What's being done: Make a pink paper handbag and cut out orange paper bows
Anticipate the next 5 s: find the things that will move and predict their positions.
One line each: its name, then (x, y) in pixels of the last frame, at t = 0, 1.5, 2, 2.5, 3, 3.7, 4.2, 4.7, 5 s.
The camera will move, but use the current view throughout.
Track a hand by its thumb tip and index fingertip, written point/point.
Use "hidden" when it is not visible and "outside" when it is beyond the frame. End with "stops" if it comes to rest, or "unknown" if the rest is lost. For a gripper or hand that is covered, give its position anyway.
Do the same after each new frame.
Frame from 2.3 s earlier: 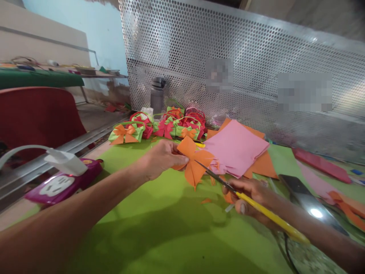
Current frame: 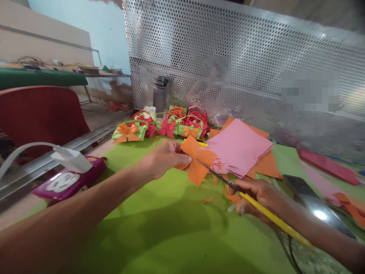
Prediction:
scissors with yellow and red handles: (245, 196) (242, 197) (242, 197) (244, 196) (246, 197) (253, 200) (253, 202) (244, 199) (244, 199)
right hand: (229, 206)/(234, 202) (226, 206)/(233, 200) (225, 207)/(236, 200) (229, 213)/(232, 195) (238, 214)/(230, 190) (245, 222)/(239, 200) (245, 222)/(235, 204) (239, 213)/(232, 198) (233, 211)/(233, 201)

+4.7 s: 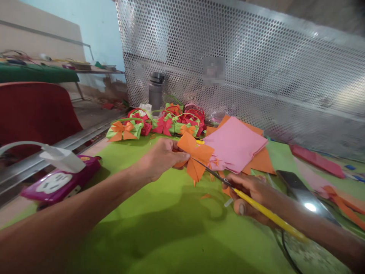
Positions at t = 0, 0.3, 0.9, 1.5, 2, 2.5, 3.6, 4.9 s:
right hand: (234, 208)/(228, 194) (229, 206)/(229, 196) (224, 204)/(229, 196) (223, 203)/(226, 195) stops

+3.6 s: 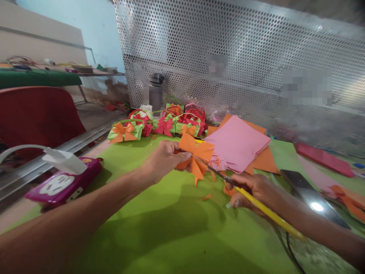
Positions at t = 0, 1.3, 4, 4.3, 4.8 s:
orange paper bow: (194, 155) (193, 156) (185, 149) stops
scissors with yellow and red handles: (241, 191) (239, 191) (220, 185) (218, 183) (217, 181)
left hand: (194, 157)/(197, 159) (195, 159)/(194, 160) (187, 150)/(186, 155) stops
right hand: (226, 201)/(232, 195) (224, 202)/(231, 198) (206, 189)/(208, 181) (208, 188)/(213, 182) (206, 187)/(210, 181)

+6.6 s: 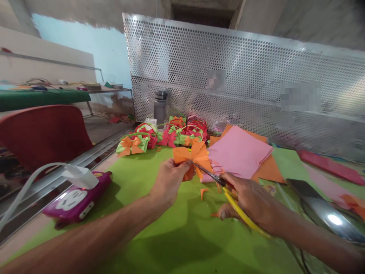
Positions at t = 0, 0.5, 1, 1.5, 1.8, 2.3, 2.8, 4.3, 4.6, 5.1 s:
orange paper bow: (192, 160) (191, 157) (202, 170) (204, 172) (205, 173) (206, 175) (207, 176) (209, 178) stops
scissors with yellow and red handles: (227, 192) (251, 191) (236, 174) (234, 174) (232, 174) (235, 175) (238, 174) (247, 173) (243, 171) (240, 172)
left hand: (198, 162)/(195, 163) (195, 159)/(193, 161) (205, 172)/(205, 171) (207, 174)/(205, 170) (209, 176)/(207, 172) (212, 178)/(211, 171) (212, 179)/(214, 170) (210, 181)/(212, 176) (214, 184)/(217, 177) (214, 184)/(216, 176)
right hand: (215, 211)/(218, 185) (236, 200)/(239, 187) (214, 177)/(216, 166) (215, 176)/(212, 168) (213, 178)/(214, 169) (220, 181)/(218, 171) (217, 182)/(207, 167) (227, 179)/(226, 166) (227, 179)/(220, 160) (223, 179)/(219, 163)

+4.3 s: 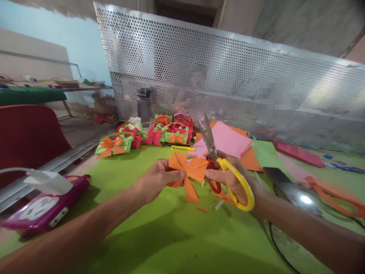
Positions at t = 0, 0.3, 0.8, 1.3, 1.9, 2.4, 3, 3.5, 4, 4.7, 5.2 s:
orange paper bow: (187, 172) (187, 173) (187, 174) (190, 179) (189, 182) (182, 170) (174, 156) (170, 153) (168, 156) (170, 161) (172, 165)
scissors with yellow and red handles: (220, 164) (218, 163) (215, 164) (212, 167) (210, 169) (226, 161) (202, 179) (173, 197) (216, 182) (213, 190) (209, 185)
left hand: (188, 175)/(192, 170) (191, 177)/(195, 171) (191, 177)/(195, 169) (193, 182)/(196, 177) (194, 184)/(194, 185) (187, 171)/(184, 172) (180, 157)/(176, 154) (175, 152)/(170, 151) (172, 154)/(170, 152) (173, 158)/(175, 155) (178, 161)/(178, 159)
right hand: (203, 172)/(203, 160) (204, 171)/(199, 155) (201, 172)/(198, 157) (198, 179)/(195, 162) (198, 179)/(193, 164) (211, 165)/(210, 155) (186, 173)/(186, 163) (168, 206)/(171, 196) (205, 187)/(206, 184) (207, 198)/(203, 191) (198, 192)/(204, 191)

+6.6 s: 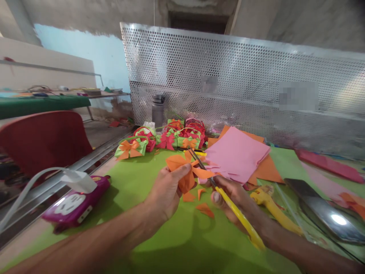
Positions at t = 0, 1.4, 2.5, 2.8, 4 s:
orange paper bow: (186, 170) (184, 168) (186, 161) (190, 167) (214, 191)
scissors with yellow and red handles: (221, 193) (220, 190) (150, 171) stops
left hand: (193, 165)/(190, 165) (191, 163)/(188, 162) (192, 160)/(189, 157) (199, 166)/(194, 165) (206, 183)/(204, 187)
right hand: (207, 194)/(212, 195) (205, 192)/(210, 193) (169, 166)/(169, 159) (196, 169)/(194, 169) (224, 192)/(225, 199)

